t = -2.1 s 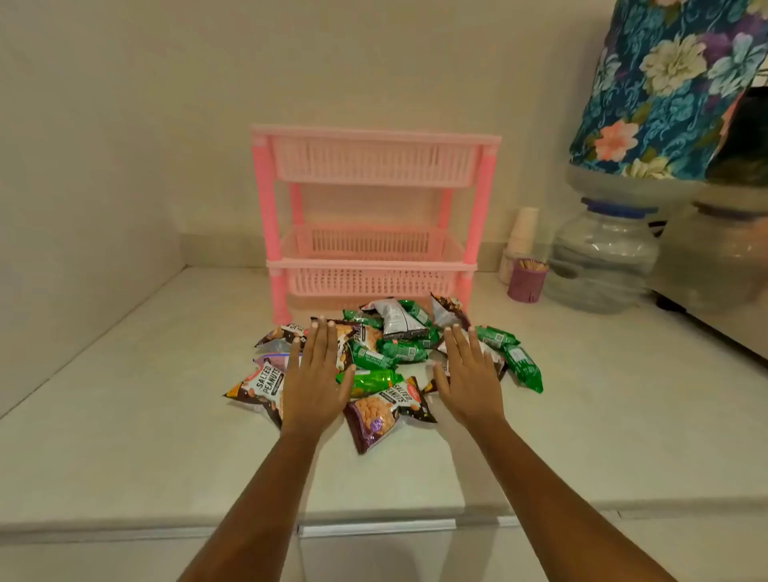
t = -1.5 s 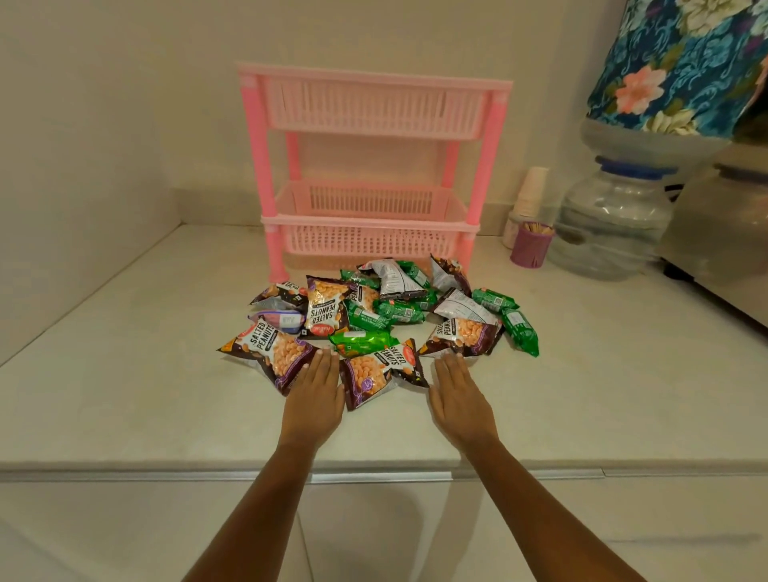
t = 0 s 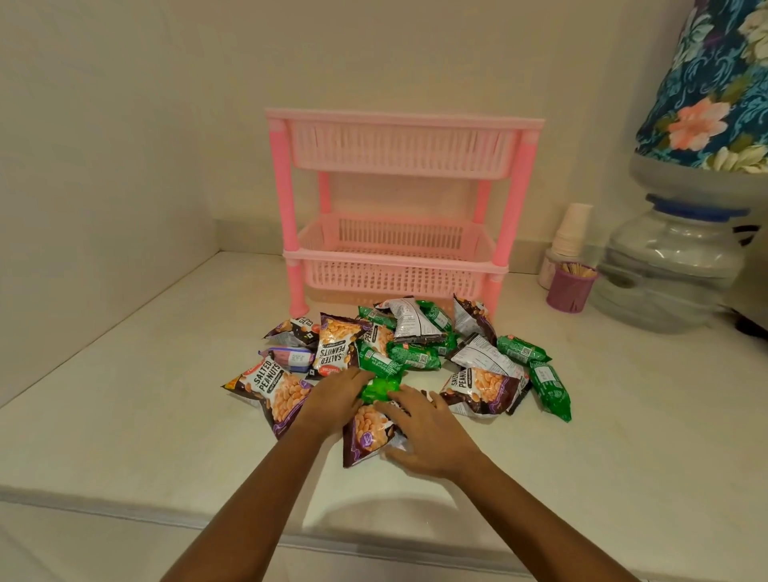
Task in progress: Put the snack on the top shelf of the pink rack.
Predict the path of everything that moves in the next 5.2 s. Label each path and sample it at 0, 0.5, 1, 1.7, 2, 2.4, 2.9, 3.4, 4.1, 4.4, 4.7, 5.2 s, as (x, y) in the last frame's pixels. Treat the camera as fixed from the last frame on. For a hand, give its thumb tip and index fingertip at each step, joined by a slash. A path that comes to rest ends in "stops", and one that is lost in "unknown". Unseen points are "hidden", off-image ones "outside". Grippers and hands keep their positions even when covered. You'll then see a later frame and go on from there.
salted peanuts packet: (374, 432) (387, 413) (421, 299) (456, 73) (458, 101) (463, 151) stops
bright green biscuit packet: (380, 388) (379, 373) (367, 290) (405, 178) (414, 156) (430, 108) (469, 86) (472, 165) stops
white-backed peanuts packet: (410, 319) (410, 319) (410, 319) (410, 319) (410, 319) (410, 319) (410, 319) (410, 319) (410, 319) (418, 324) (414, 322) (405, 296)
salted peanuts packet: (480, 390) (480, 390) (480, 390) (480, 390) (480, 390) (480, 390) (480, 390) (480, 390) (480, 390) (460, 391) (460, 398) (466, 383)
left hand: (363, 395)/(373, 366) (369, 379)/(371, 349) (366, 300)/(359, 278) (401, 186)/(396, 164) (409, 163)/(405, 141) (427, 119)/(420, 95) (451, 95)/(452, 53) (433, 139)/(430, 103) (439, 329)/(428, 290) (432, 345)/(419, 301) (420, 338)/(418, 302) (414, 311)/(416, 281)
right hand: (380, 443)/(375, 397) (411, 422)/(391, 397) (447, 311)/(434, 282) (472, 67)/(474, 47) (475, 86)/(474, 75) (458, 79)/(462, 95) (476, 88)/(471, 72) (477, 115)/(479, 115) (451, 324)/(455, 314) (440, 412)/(437, 362) (453, 412)/(441, 369) (459, 379)/(440, 361)

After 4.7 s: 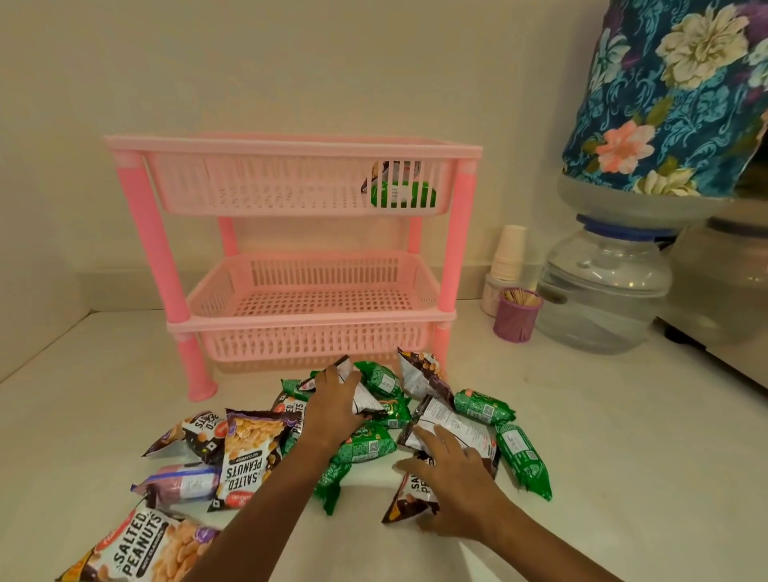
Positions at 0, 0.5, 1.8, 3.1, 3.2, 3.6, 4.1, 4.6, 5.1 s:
white-backed peanuts packet: (354, 390) (339, 365) (206, 60) (307, 111) (301, 130) (305, 180) stops
salted peanuts packet: (422, 494) (429, 480) (298, 97) (301, 172) (301, 172) hidden hidden hidden hidden
dark green biscuit packet: (365, 445) (365, 445) (365, 445) (365, 445) (365, 445) (365, 445) (365, 445) (346, 449) (354, 438)
left hand: (364, 412)/(357, 365) (352, 385)/(350, 344) (232, 95)/(220, 40) (268, 117)/(240, 79) (265, 128)/(243, 97) (288, 187)/(256, 130) (335, 343)/(323, 294) (306, 487)/(326, 421) (333, 475)/(330, 431)
right hand: (416, 517)/(394, 455) (419, 478)/(392, 454) (285, 84)/(279, 63) (305, 123)/(302, 87) (303, 147)/(298, 120) (315, 101)/(317, 100) (342, 313)/(340, 310) (359, 455)/(333, 414) (357, 453)/(336, 412)

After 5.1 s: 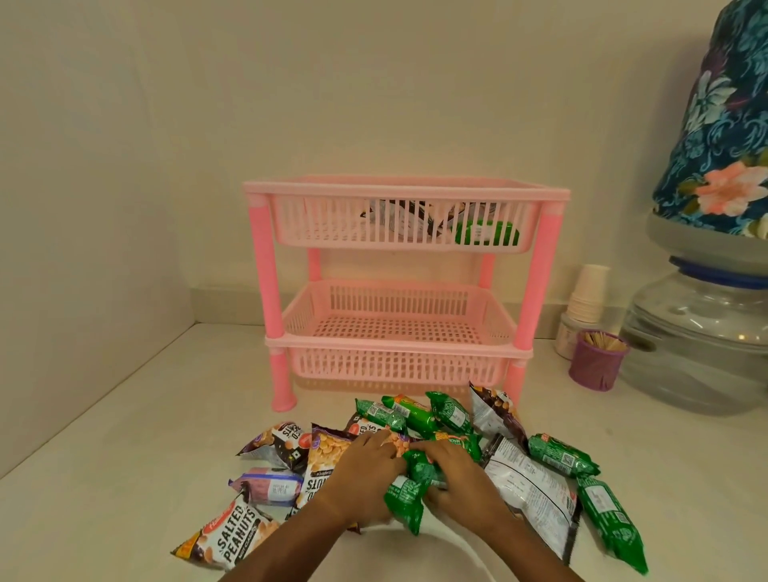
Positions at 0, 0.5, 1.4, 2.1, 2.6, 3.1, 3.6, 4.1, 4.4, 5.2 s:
dark green biscuit packet: (404, 500) (402, 374) (320, 160) (330, 145) (344, 215) stops
dark green biscuit packet: (425, 469) (441, 376) (351, 159) (364, 229) stops
salted peanuts packet: (324, 468) (324, 468) (324, 468) (324, 468) (324, 468) (324, 468) (324, 468) (332, 480) (337, 458) (354, 174)
left hand: (405, 503)/(403, 459) (419, 395)/(409, 356) (340, 158)/(326, 161) (344, 158)/(322, 155) (339, 145)/(317, 141) (351, 218)/(338, 180) (342, 476)/(361, 387) (333, 474)/(335, 433) (339, 433)/(329, 420) (298, 190)/(298, 173)
right hand: (428, 484)/(409, 440) (428, 389)/(428, 348) (344, 173)/(341, 148) (374, 180)/(374, 187) (377, 175)/(375, 191) (378, 215)/(373, 185) (362, 400)/(358, 373) (347, 444)/(349, 414) (338, 421)/(351, 381) (351, 203)/(363, 144)

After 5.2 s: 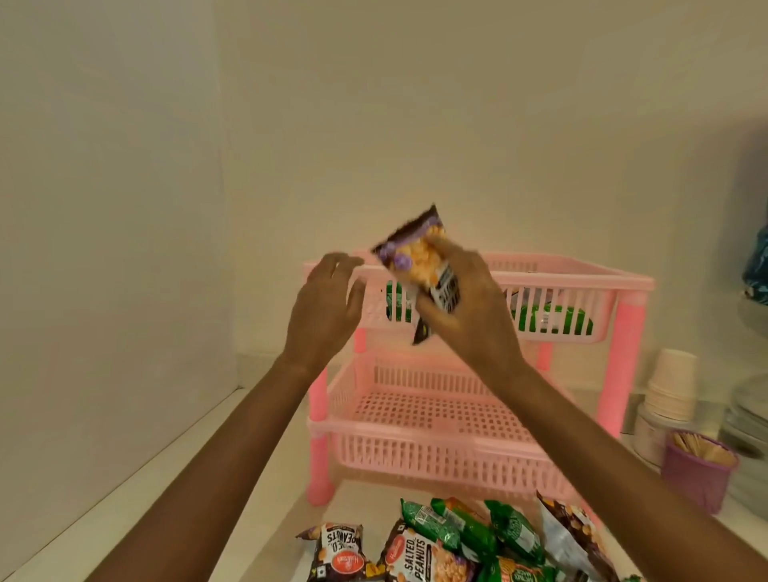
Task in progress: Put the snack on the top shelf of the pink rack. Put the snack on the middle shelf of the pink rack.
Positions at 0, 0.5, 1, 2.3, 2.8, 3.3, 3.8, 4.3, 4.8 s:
salted peanuts packet: (421, 269) (391, 210) (365, 296) stops
pink and purple snack packet: outside outside outside outside outside (320, 579) (363, 426) (362, 445) (362, 445)
salted peanuts packet: (338, 551) (338, 551) (338, 551) (338, 551) (328, 550) (341, 539) (444, 395) (452, 439) (464, 439)
left hand: (357, 276)/(357, 258) (378, 288)/(350, 245) (377, 299)/(346, 250) (326, 570)/(328, 529) outside outside/(310, 554) (361, 441)/(358, 415) (384, 398)/(369, 375) (372, 486)/(376, 443)
right hand: (413, 292)/(428, 234) (383, 211)/(401, 184) (350, 230)/(369, 250) outside/(312, 555) outside/(320, 540) (357, 515)/(343, 506) (461, 387)/(451, 374) (453, 427)/(450, 423) (414, 542)/(410, 536)

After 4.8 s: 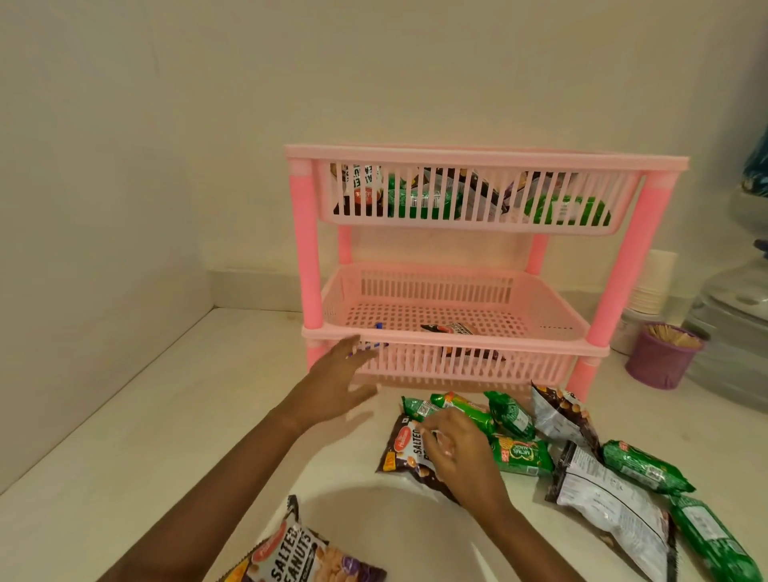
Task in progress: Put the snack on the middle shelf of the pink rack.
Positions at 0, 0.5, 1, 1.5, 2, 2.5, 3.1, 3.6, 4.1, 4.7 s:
salted peanuts packet: (300, 556) (300, 556) outside (337, 538) (386, 352) (411, 283) (396, 313) (382, 305) stops
salted peanuts packet: (415, 454) (415, 454) (422, 502) (424, 500) (467, 372) (490, 308) (436, 266) (439, 297) stops
dark green biscuit packet: (419, 409) (419, 409) (419, 409) (419, 409) (419, 409) (419, 409) (419, 409) (419, 409) (419, 409) (437, 430)
bright green biscuit packet: (464, 412) (464, 412) (464, 412) (464, 412) (464, 412) (464, 412) (464, 412) (464, 412) (464, 412) (452, 402)
left hand: (379, 384)/(379, 345) (343, 568)/(367, 491) outside/(337, 517) (332, 521)/(337, 467) (380, 367)/(369, 327) (405, 293)/(392, 266) (389, 299)/(377, 285) (407, 279)/(405, 278) (439, 401)/(450, 380) (423, 460)/(447, 427)
right hand: (423, 429)/(418, 425) (416, 488)/(417, 434) (413, 506)/(424, 458) (424, 507)/(428, 449) (464, 392)/(476, 346) (488, 328)/(497, 293) (436, 274)/(450, 251) (469, 298)/(463, 290) (457, 405)/(451, 391) (455, 418)/(460, 388)

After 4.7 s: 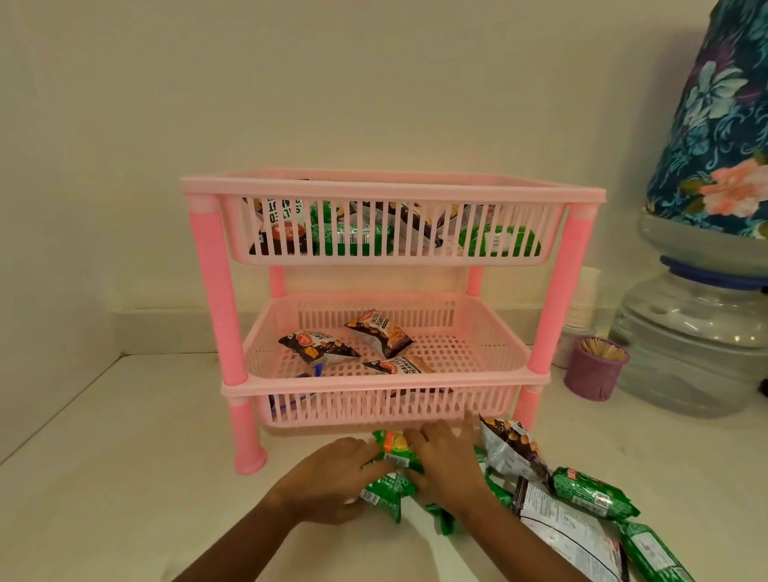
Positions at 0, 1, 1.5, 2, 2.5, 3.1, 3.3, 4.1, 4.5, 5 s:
dark green biscuit packet: (384, 490) (413, 325) (455, 343) (448, 337) stops
bright green biscuit packet: (400, 449) (478, 358) stops
white-backed peanuts packet: (570, 534) (570, 534) (570, 534) (570, 534) (531, 528) (540, 479) (506, 387) (424, 356) (417, 358) (432, 356)
left hand: (371, 525)/(395, 482) (416, 336)/(396, 308) (454, 326)/(435, 327) (484, 407)/(478, 371) (499, 511)/(495, 460) (481, 474)/(485, 439) (431, 400)/(435, 380) (376, 358)/(362, 391) (373, 358)/(359, 378) (384, 358)/(360, 385)
right hand: (404, 467)/(407, 430) (490, 347)/(487, 343) (484, 381)/(488, 373) (498, 389)/(485, 381) (521, 547)/(523, 473) (533, 487)/(523, 435) (501, 397)/(497, 350) (430, 369)/(436, 356) (426, 365)/(428, 352) (453, 357)/(445, 340)

